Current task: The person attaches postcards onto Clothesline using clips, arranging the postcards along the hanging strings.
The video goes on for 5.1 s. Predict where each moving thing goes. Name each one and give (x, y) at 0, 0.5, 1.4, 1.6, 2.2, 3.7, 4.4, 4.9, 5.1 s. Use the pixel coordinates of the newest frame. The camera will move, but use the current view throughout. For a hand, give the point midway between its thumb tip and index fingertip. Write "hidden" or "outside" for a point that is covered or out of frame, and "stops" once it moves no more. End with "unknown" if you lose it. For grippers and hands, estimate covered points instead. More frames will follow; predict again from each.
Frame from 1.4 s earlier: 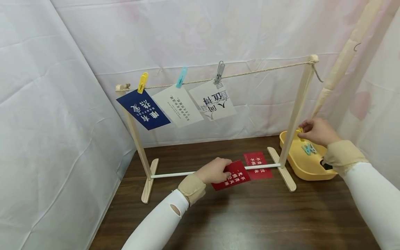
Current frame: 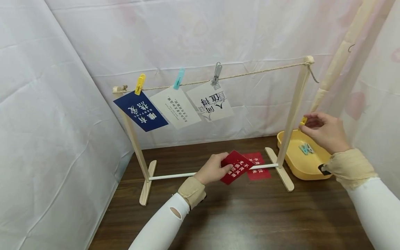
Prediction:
red postcard reading 不畏风雨 无惧险阻: (234, 167) (237, 164) (236, 157) (237, 157) (237, 149) (242, 128) (245, 120) (246, 113) (247, 111)
yellow clothespin: (303, 122) (304, 123) (297, 125) (295, 127) (289, 127) (286, 111) (283, 102) (283, 94) (282, 92)
left hand: (234, 166) (235, 162) (233, 153) (233, 153) (233, 146) (236, 126) (238, 117) (239, 110) (239, 108)
right hand: (304, 123) (304, 125) (299, 128) (298, 129) (294, 131) (291, 112) (288, 103) (289, 95) (288, 92)

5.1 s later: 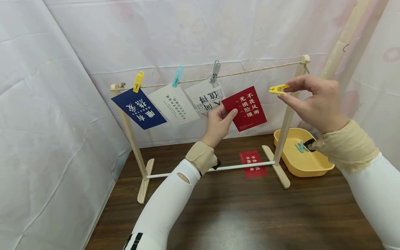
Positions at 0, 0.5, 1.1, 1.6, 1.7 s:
red postcard reading 不畏风雨 无惧险阻: (244, 109) (245, 103) (247, 98) stops
yellow clothespin: (279, 90) (279, 81) (274, 72) (268, 69) (267, 67)
left hand: (237, 106) (238, 100) (238, 95) stops
right hand: (284, 90) (284, 81) (279, 73) (275, 67) (274, 66)

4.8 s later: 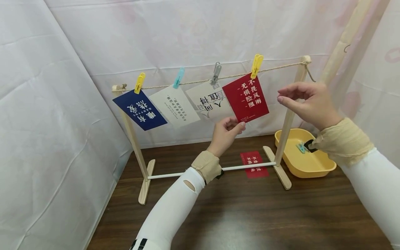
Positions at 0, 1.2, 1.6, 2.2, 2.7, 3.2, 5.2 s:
red postcard reading 不负过往 不惧将来: (254, 165) (254, 165) (254, 165) (254, 165) (254, 165) (253, 164) (251, 186)
left hand: (244, 123) (252, 156) (256, 167) (258, 181) (265, 185) (267, 187) (248, 202)
right hand: (279, 98) (293, 126) (297, 134) (303, 141) (302, 139) (301, 138) unknown

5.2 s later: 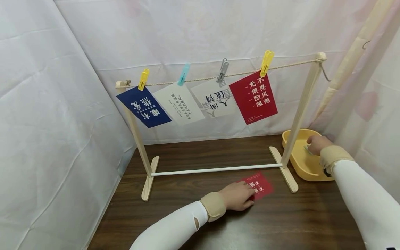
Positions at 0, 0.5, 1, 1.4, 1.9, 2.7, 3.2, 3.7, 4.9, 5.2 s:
red postcard reading 不负过往 不惧将来: (256, 187) (254, 189) (251, 191) (244, 195) (243, 196) (240, 187) (240, 184) (244, 170) (248, 158) (251, 153)
light blue clothespin: hidden hidden hidden hidden hidden (303, 156) (303, 153) (302, 151) (303, 132) (306, 130)
left hand: (252, 204) (252, 195) (247, 196) (240, 198) (238, 198) (240, 185) (239, 181) (242, 169) (245, 158) (248, 154)

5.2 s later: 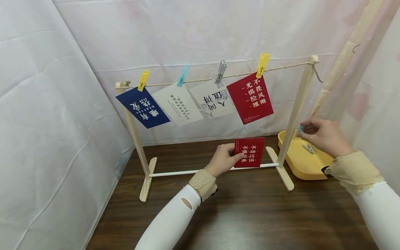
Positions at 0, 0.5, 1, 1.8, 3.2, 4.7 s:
red postcard reading 不负过往 不惧将来: (248, 153) (253, 143) (259, 132) (267, 118) (283, 101) (288, 94)
light blue clothespin: (301, 129) (305, 122) (307, 116) (307, 102) (317, 67) (307, 58)
left hand: (245, 153) (249, 143) (254, 134) (261, 120) (277, 105) (282, 96)
right hand: (300, 131) (306, 124) (311, 117) (313, 103) (325, 66) (315, 44)

